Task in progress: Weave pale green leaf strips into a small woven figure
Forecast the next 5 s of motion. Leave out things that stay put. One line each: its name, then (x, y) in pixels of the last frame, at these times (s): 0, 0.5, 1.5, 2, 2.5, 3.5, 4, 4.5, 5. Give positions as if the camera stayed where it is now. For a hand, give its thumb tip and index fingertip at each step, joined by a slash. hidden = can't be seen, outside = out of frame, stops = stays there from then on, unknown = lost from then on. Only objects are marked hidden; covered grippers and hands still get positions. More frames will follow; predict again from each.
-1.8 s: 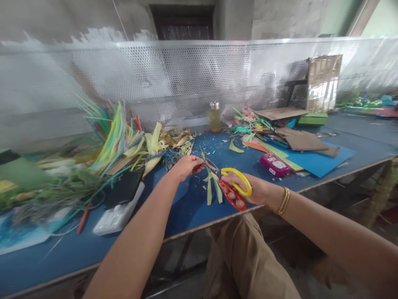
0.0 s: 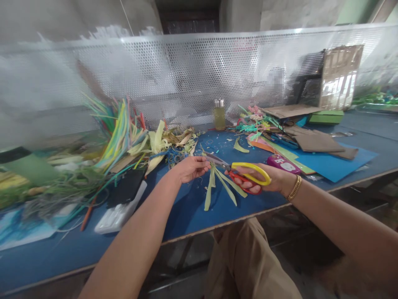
scissors with yellow and red handles: (241, 172) (252, 168) (260, 164) stops
bundle of pale green leaf strips: (215, 175) (215, 177) (214, 126) (201, 152) (208, 146) (219, 138) (212, 143) (201, 147) (199, 145)
left hand: (211, 165)/(208, 163) (195, 158)/(195, 152) (183, 139)/(186, 141) (200, 149)/(201, 151) (213, 156)/(211, 161) (213, 171)/(214, 169) (212, 162)/(210, 162) (208, 162)/(205, 160) (208, 156)/(204, 156)
right hand: (236, 170)/(238, 178) (249, 169)/(254, 161) (222, 124)/(221, 122) (208, 155)/(202, 153) (203, 152)/(203, 155) (212, 142)/(218, 146) (205, 149)/(213, 152) (206, 160)/(207, 157) (205, 161)/(206, 161)

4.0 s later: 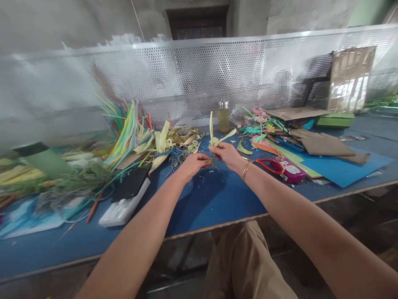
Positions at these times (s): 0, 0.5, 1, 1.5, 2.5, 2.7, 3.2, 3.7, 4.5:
bundle of pale green leaf strips: (214, 144) (204, 147) (202, 145) (202, 147) (209, 145) (210, 144) (210, 147) (216, 149) (214, 150)
left hand: (214, 162)/(212, 162) (209, 162)/(207, 160) (209, 156)/(206, 156) (208, 153)/(205, 153) (211, 153)/(207, 154) (213, 156)/(209, 156) (212, 157)/(209, 157) (218, 169)/(214, 168) (213, 161)/(214, 161)
right hand: (207, 148)/(215, 152) (208, 160)/(209, 157) (207, 161)/(208, 161) (203, 162)/(207, 164) (209, 148)/(212, 148) (213, 144)/(218, 146) (207, 149)/(211, 152) (211, 146)/(209, 145) (208, 148)/(210, 155)

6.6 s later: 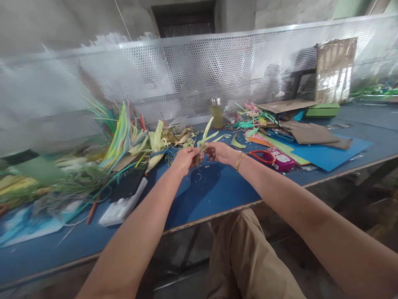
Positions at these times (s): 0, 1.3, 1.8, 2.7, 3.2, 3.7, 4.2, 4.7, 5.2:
bundle of pale green leaf strips: (204, 144) (209, 144) (211, 142) (195, 141) (194, 141) (198, 141) (196, 143) (197, 142) (202, 141)
right hand: (204, 145)/(205, 150) (202, 145)/(208, 147) (206, 139)/(208, 141) (196, 154)/(200, 155) (197, 158)/(202, 159) (200, 154)/(204, 157) (201, 157)/(205, 160) (202, 154)/(204, 157) (205, 146)/(207, 147)

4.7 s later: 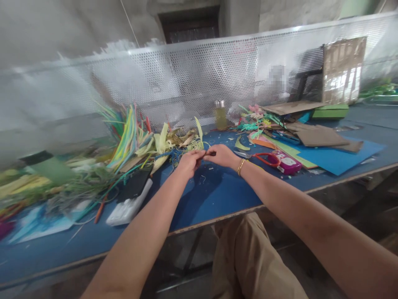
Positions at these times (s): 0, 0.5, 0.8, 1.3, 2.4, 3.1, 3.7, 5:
bundle of pale green leaf strips: (201, 144) (206, 143) (207, 143) (206, 144) (201, 145) (193, 147) (210, 144) (202, 148)
right hand: (206, 156)/(208, 159) (209, 148)/(211, 149) (210, 149)/(213, 148) (209, 153)/(207, 148) (206, 153)/(208, 154) (198, 156)/(196, 155) (210, 142)/(212, 142) (204, 150)/(205, 152)

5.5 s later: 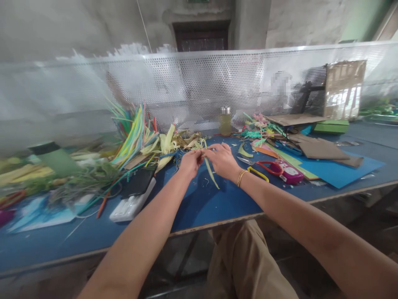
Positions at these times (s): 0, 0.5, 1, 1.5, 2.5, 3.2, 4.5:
bundle of pale green leaf strips: (206, 154) (211, 156) (209, 155) (210, 155) (213, 157) (195, 149) (203, 157)
left hand: (205, 150)/(203, 152) (212, 151)/(209, 154) (211, 153)/(208, 154) (210, 152)/(208, 151) (214, 154)/(212, 154) (195, 144)/(195, 146) (212, 153)/(210, 156)
right hand: (211, 156)/(203, 153) (213, 151)/(212, 150) (213, 152)/(212, 155) (213, 152)/(209, 151) (215, 148)/(213, 150) (215, 148)/(219, 154) (224, 137)/(223, 144)

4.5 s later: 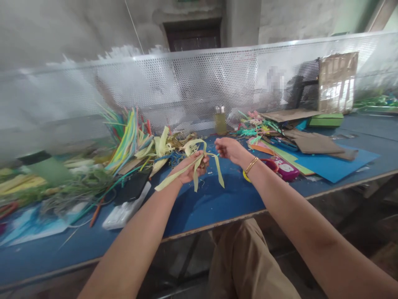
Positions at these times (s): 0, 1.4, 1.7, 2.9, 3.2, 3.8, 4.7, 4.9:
bundle of pale green leaf strips: (197, 159) (210, 163) (208, 163) (205, 163) (208, 158) (211, 156) (210, 160) (210, 160)
left hand: (205, 154)/(204, 157) (211, 158)/(207, 158) (212, 163)/(210, 164) (210, 163)/(208, 162) stops
right hand: (217, 137)/(216, 144) (209, 152)/(212, 154) (211, 149)/(215, 151) (207, 159)/(205, 160) (208, 157)/(210, 157) (208, 153)/(214, 153) stops

